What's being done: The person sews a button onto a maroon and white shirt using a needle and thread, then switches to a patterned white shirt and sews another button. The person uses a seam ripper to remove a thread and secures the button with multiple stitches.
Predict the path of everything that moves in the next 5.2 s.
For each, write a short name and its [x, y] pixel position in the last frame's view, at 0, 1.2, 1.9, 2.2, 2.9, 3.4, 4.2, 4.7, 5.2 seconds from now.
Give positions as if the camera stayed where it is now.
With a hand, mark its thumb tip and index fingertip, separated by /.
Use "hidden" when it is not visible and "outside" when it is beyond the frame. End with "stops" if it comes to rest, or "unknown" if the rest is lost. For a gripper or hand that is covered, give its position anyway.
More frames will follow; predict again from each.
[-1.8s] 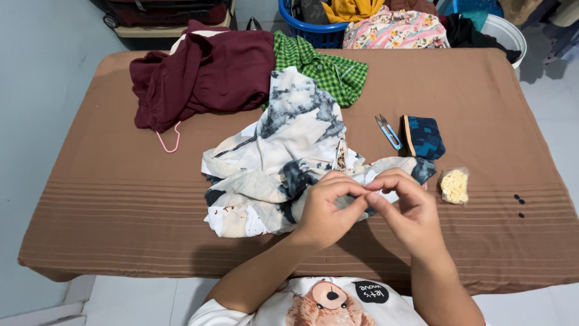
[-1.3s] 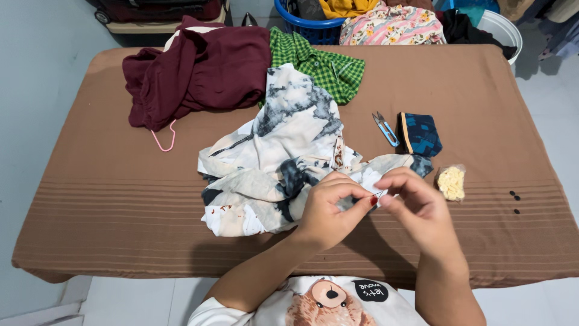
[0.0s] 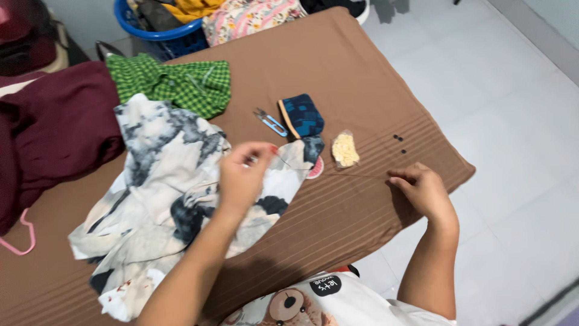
white and grey patterned shirt: [172, 190] [172, 190] [179, 221] [169, 205] [162, 219] [155, 224] [151, 195] [174, 216] [171, 221]
needle with dark thread: [282, 158] [235, 177] hidden hidden hidden hidden hidden hidden [233, 180]
small black button: [404, 151] [238, 174] hidden hidden hidden hidden hidden hidden hidden
left hand: [267, 151]/[269, 150] [175, 181]/[174, 187] [188, 205]/[190, 198] [185, 239]/[191, 220] [173, 207]/[172, 198] [156, 204]/[145, 192] [204, 218]/[197, 186] [184, 196]/[193, 197] [179, 197]/[186, 198]
right hand: [395, 177]/[396, 170] [246, 174]/[239, 168] [232, 186]/[231, 187] [270, 173]/[272, 175] [260, 189]/[259, 191] [244, 199]/[242, 201] [224, 201]/[220, 201] [236, 190]/[229, 189] [245, 181]/[238, 177]

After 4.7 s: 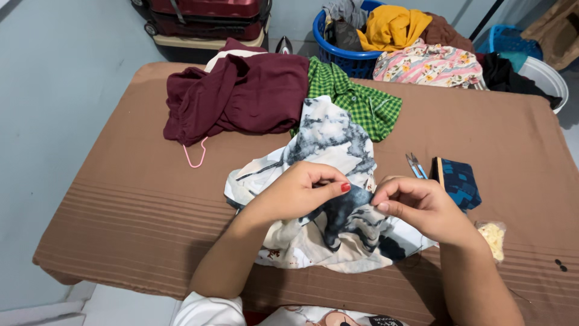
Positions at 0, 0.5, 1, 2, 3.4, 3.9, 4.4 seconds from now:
white and grey patterned shirt: [333, 201] [334, 204] [331, 213] [320, 168] stops
needle with dark thread: hidden [385, 198] [382, 194] [398, 203] [389, 194] [411, 219] [393, 211]
small black button: hidden hidden hidden [402, 203] [391, 203] [387, 209] [380, 215]
left hand: [346, 189]/[348, 193] [351, 189]/[350, 192] [364, 196]/[368, 193] [361, 198]/[372, 190] [361, 199]/[372, 191] [362, 202]/[376, 194] [367, 215]/[375, 200]
right hand: [384, 208]/[377, 204] [397, 206]/[392, 199] [390, 203]/[391, 194] [403, 204]/[414, 202] [401, 211]/[399, 191] [393, 214]/[397, 208] [388, 216]/[386, 214]

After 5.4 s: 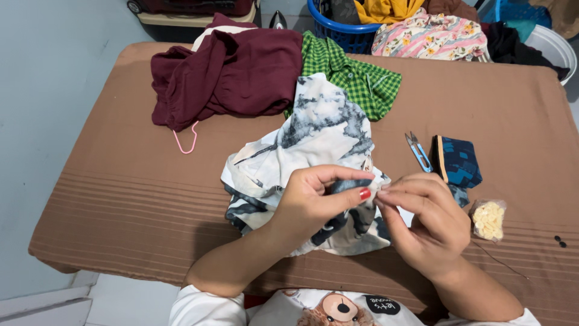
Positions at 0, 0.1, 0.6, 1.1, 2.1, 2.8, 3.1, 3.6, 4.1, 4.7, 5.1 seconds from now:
white and grey patterned shirt: [312, 158] [311, 155] [320, 190] [306, 186] [312, 178] [314, 145] [310, 146] [309, 161] [309, 161] [307, 151] [308, 152]
needle with dark thread: [382, 190] [378, 189] [383, 197] hidden hidden [387, 167] [403, 181] [399, 207] [396, 203] [358, 181] [356, 178]
small black button: [378, 195] hidden hidden hidden hidden [387, 168] [379, 171] [392, 211] [388, 207] [361, 195] [357, 183]
left hand: [362, 196]/[371, 178] [360, 190]/[369, 172] [343, 155]/[347, 140] [327, 152]/[334, 140] [320, 161]/[330, 145] [363, 179]/[371, 167] [363, 180]/[368, 167] [373, 215]/[379, 207] [375, 219]/[378, 196] [349, 201]/[358, 170] [344, 191]/[351, 156]
right hand: [378, 197]/[387, 191] [377, 196]/[386, 190] [381, 196]/[392, 195] [346, 227]/[346, 221] [309, 246]/[305, 243] [398, 175]/[404, 154] [387, 173]/[397, 162] [385, 209]/[397, 216] [382, 212]/[391, 214] [365, 197]/[360, 175] [363, 188]/[365, 181]

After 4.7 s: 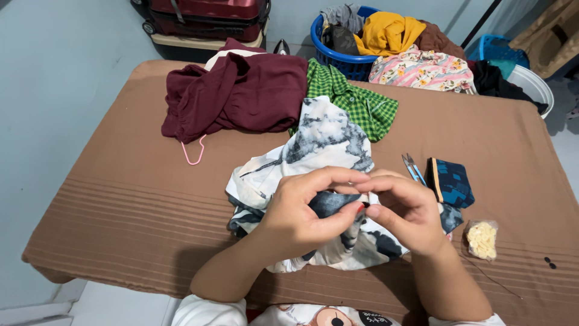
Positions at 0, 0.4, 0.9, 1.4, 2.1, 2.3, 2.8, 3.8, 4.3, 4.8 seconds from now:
white and grey patterned shirt: [317, 163] [316, 164] [324, 188] [328, 188] [334, 189] [343, 187] [336, 182] [333, 174] [324, 172] [323, 169]
needle with dark thread: [362, 193] [359, 191] [356, 186] [357, 189] [363, 188] [400, 186] [543, 253] [371, 193] [337, 191] [357, 198]
small black button: [365, 205] [361, 194] [356, 191] [355, 193] [360, 190] hidden hidden hidden [333, 188] hidden
left hand: [354, 209]/[364, 181] [350, 200]/[358, 167] [348, 195]/[349, 191] [349, 199]/[347, 191] [355, 192]/[352, 188] [362, 197]/[358, 194] [353, 208]/[348, 206] [352, 220]/[350, 213] [327, 192]/[323, 184] [335, 213]/[345, 208]
right hand: [368, 208]/[364, 187] [366, 201]/[367, 194] [366, 195]/[360, 191] [362, 199]/[358, 194] [375, 194]/[367, 185] [410, 196]/[402, 183] [542, 259]/[547, 254] [387, 199]/[380, 190] [354, 200]/[347, 197] [374, 207]/[367, 196]

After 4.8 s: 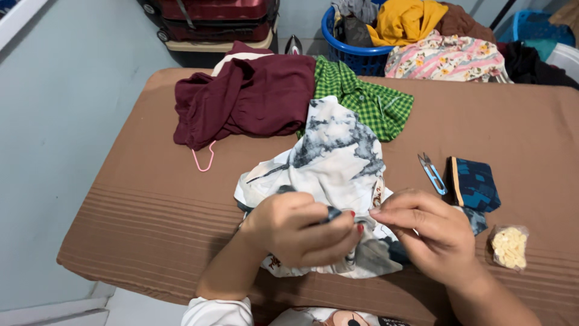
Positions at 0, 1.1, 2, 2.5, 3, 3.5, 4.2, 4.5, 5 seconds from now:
white and grey patterned shirt: [330, 186] [329, 198] [329, 196] [331, 195] [331, 195] [329, 194] [329, 196] [329, 195] [334, 195]
needle with dark thread: [369, 214] [368, 197] [352, 199] [354, 197] [356, 200] [357, 201] [359, 204] [358, 199] [366, 188]
small black button: hidden [362, 212] [350, 204] [353, 202] [352, 203] [353, 204] [353, 208] [356, 206] [364, 195]
left hand: [345, 233]/[354, 229] [351, 214]/[353, 209] [345, 207]/[338, 208] [347, 203]/[338, 206] [347, 204]/[338, 206] [346, 204]/[339, 206] [347, 209]/[342, 209] [348, 207]/[344, 207] [359, 199]/[352, 199]
right hand: [388, 223]/[379, 212] [383, 204]/[377, 198] [360, 204]/[355, 199] [361, 204]/[356, 200] [361, 206]/[357, 204] [363, 206]/[358, 204] [366, 210]/[361, 207] [368, 210]/[365, 200] [375, 199]/[394, 182]

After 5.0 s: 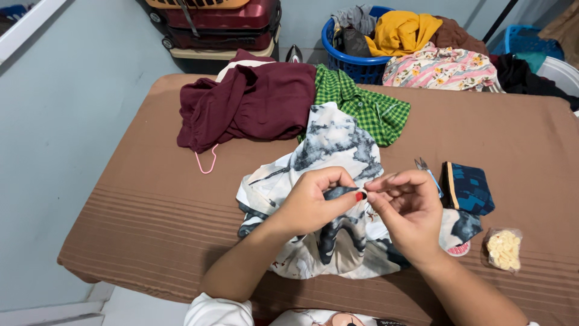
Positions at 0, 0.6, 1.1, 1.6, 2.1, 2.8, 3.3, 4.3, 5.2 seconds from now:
white and grey patterned shirt: [335, 195] [341, 203] [337, 206] [336, 207] [333, 205] [332, 199] [333, 201] [340, 181] [340, 178]
needle with dark thread: [365, 188] [398, 206] [417, 174] [375, 195] [470, 257] [367, 198] [365, 201] stops
small black button: [364, 195] [354, 171] [355, 178] [349, 175] [344, 172] [358, 198] [359, 200] [361, 198] [365, 199]
left hand: [359, 198]/[352, 198] [350, 175]/[344, 175] [351, 179]/[345, 180] [346, 177]/[339, 178] [340, 174]/[333, 175] [353, 201]/[349, 199] [354, 204]/[351, 199] [354, 207]/[352, 200] [357, 205]/[358, 195]
right hand: [374, 199]/[393, 182] [414, 215]/[419, 212] [436, 178]/[432, 171] [383, 210]/[386, 208] [483, 272]/[478, 261] [378, 208]/[374, 198] [374, 212]/[373, 202] [367, 214]/[368, 208] [367, 216]/[370, 204]

